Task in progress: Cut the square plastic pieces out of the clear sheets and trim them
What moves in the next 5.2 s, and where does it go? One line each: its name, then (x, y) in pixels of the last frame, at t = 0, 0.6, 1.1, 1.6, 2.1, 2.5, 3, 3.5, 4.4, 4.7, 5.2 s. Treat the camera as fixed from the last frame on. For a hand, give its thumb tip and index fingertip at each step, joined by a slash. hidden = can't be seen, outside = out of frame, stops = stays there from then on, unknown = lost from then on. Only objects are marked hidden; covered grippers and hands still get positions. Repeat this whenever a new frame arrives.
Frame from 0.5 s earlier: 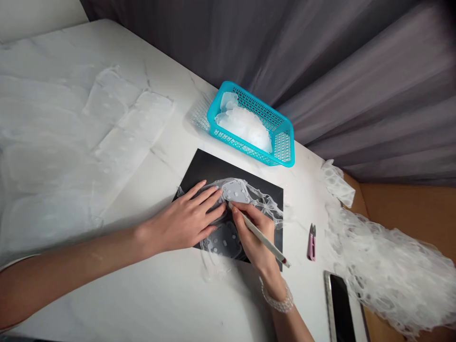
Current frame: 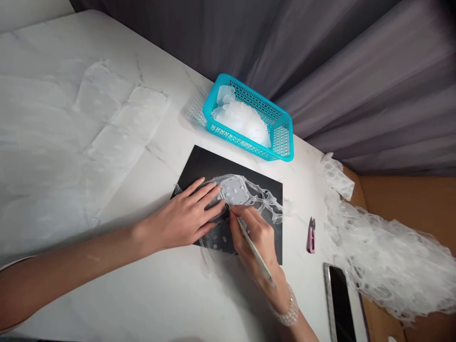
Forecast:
white craft knife: (253, 247) (251, 249) (246, 234) (241, 241) (250, 240) (397, 275) (338, 250) (348, 303) (308, 240) (304, 239) (306, 266)
cut-up clear plastic sheet: (227, 209) (227, 207) (225, 208) (224, 207) (227, 210) (229, 217) (236, 204) stops
square translucent plastic piece: hidden hidden hidden hidden hidden (350, 217) (272, 216) (237, 218) (233, 223) (234, 225) (248, 214)
left hand: (217, 221)/(224, 201) (215, 221)/(224, 201) (215, 221)/(223, 203) (215, 221)/(221, 202) (210, 221)/(221, 201) (211, 221)/(225, 201) (258, 217)/(266, 218) (222, 182)/(247, 194) (216, 181)/(246, 198) (217, 182)/(246, 200) (226, 188)/(245, 200)
right hand: (235, 212)/(226, 212) (233, 218)/(225, 210) (230, 204)/(222, 203) (229, 208)/(220, 206) (233, 202)/(218, 189) (371, 231)/(381, 227) (316, 220)/(310, 211) (341, 258)/(262, 229) (322, 213)/(284, 214) (313, 211)/(276, 214) (317, 228)/(263, 241)

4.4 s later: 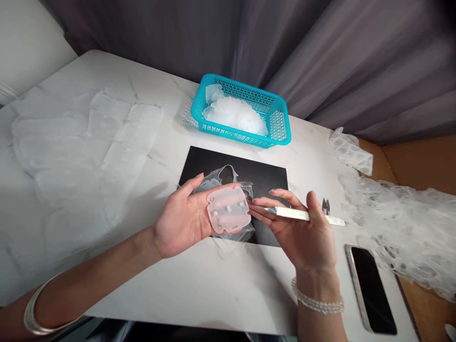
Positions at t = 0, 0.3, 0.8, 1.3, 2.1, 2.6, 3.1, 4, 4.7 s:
white craft knife: (303, 216) (298, 216) (293, 237) (315, 226) (377, 215) (302, 244) (284, 250) (272, 272) (421, 237)
cut-up clear plastic sheet: (222, 190) (222, 190) (222, 190) (222, 190) (249, 193) (244, 190) (241, 187) (240, 184) (263, 204)
square translucent plastic piece: (229, 210) (230, 212) (239, 199) (233, 76) hidden hidden hidden hidden hidden
left hand: (207, 173)/(240, 186) (207, 174)/(240, 188) (216, 179)/(240, 188) (231, 102)/(233, 67) (244, 143)/(245, 143) (240, 227)/(245, 213) (240, 238)/(241, 218) (231, 239)/(237, 226) (238, 240)/(246, 227)
right hand: (315, 188)/(275, 195) (306, 187)/(268, 196) (303, 201)/(251, 220) (322, 195)/(274, 214) (360, 183)/(307, 190) (270, 218)/(265, 211) (256, 227)/(247, 224) (251, 229)/(237, 215) (380, 204)/(383, 193)

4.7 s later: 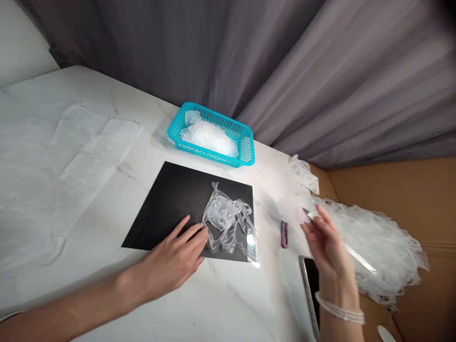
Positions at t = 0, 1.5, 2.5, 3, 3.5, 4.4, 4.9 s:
white craft knife: (341, 243) (268, 253) (270, 252) (289, 269) (316, 265) (296, 252) (277, 301)
cut-up clear plastic sheet: (228, 219) (227, 216) (227, 216) (227, 216) (227, 216) (236, 223) (224, 213)
square translucent plastic piece: (294, 208) (201, 233) (212, 230) (197, 230) (188, 124) hidden hidden
left hand: (201, 255)/(211, 242) (180, 204)/(213, 219) (183, 209)/(213, 224) (179, 207)/(209, 217) (188, 133)/(194, 116) (224, 249)/(223, 219) (205, 205)/(201, 182)
right hand: (315, 217)/(318, 209) (232, 222)/(241, 235) (231, 224)/(249, 237) (275, 228)/(265, 240) (306, 227)/(294, 221) (267, 229)/(250, 246) (235, 254)/(225, 265)

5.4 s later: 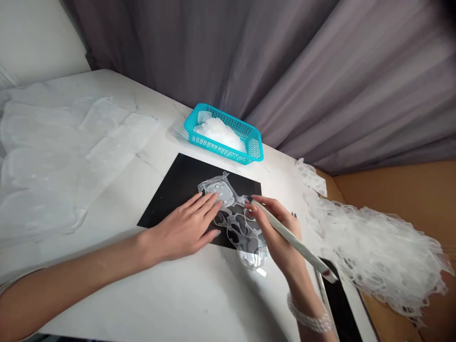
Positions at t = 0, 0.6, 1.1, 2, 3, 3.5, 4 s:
white craft knife: (291, 237) (245, 231) (242, 230) (227, 237) (331, 221) (276, 213) (273, 235)
cut-up clear plastic sheet: (232, 214) (226, 197) (227, 197) (229, 200) (230, 206) stops
square translucent plastic piece: hidden hidden hidden hidden (283, 189) (223, 200) (205, 205)
left hand: (217, 231)/(222, 206) (207, 232)/(210, 203) (206, 229)/(209, 203) (205, 228)/(209, 207) (206, 213)/(211, 211) (210, 191)/(217, 197) (194, 174)/(219, 189)
right hand: (254, 205)/(253, 201) (217, 205)/(215, 208) (215, 204)/(212, 207) (215, 206)/(206, 208) (309, 196)/(312, 192) (252, 197)/(251, 192) (268, 204)/(234, 201)

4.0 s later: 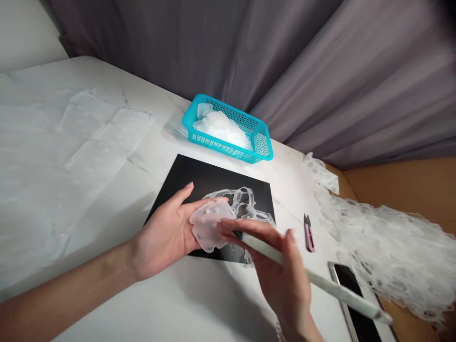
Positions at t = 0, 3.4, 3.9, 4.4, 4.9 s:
white craft knife: (310, 276) outside hidden hidden (271, 194)
clear plastic sheet with eight squares: hidden hidden hidden outside (214, 219)
right hand: (295, 225)/(250, 221) (250, 293)/(271, 282) unknown

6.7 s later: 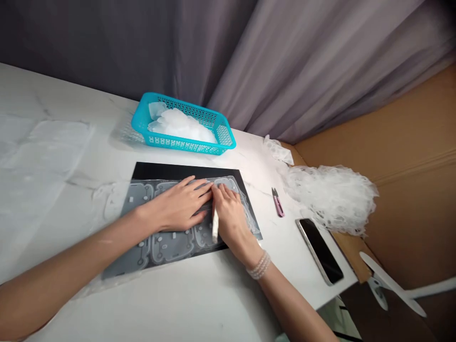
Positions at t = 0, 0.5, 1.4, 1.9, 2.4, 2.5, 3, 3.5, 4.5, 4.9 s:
white craft knife: (215, 217) (324, 201) (308, 202) (293, 216) (278, 213) (285, 217) (314, 212) (306, 208) (253, 252) (246, 273)
square translucent plastic piece: hidden (288, 181) (225, 196) (220, 204) (221, 203) (232, 193) (219, 200) (196, 113) hidden hidden
left hand: (207, 210)/(214, 195) (203, 208)/(216, 191) (202, 172)/(226, 183) (203, 180)/(223, 190) (217, 199)/(221, 189) (211, 192)/(217, 189) (205, 181)/(226, 189) (199, 128)/(197, 110) (219, 245)/(230, 228) (216, 242)/(224, 223)
right hand: (219, 197)/(211, 187) (296, 181)/(295, 180) (335, 187)/(277, 184) (250, 192)/(271, 207) (243, 195)/(262, 206) (244, 195)/(265, 208) (313, 183)/(285, 178) (291, 181)/(281, 173) (230, 236)/(229, 224) (234, 241)/(222, 231)

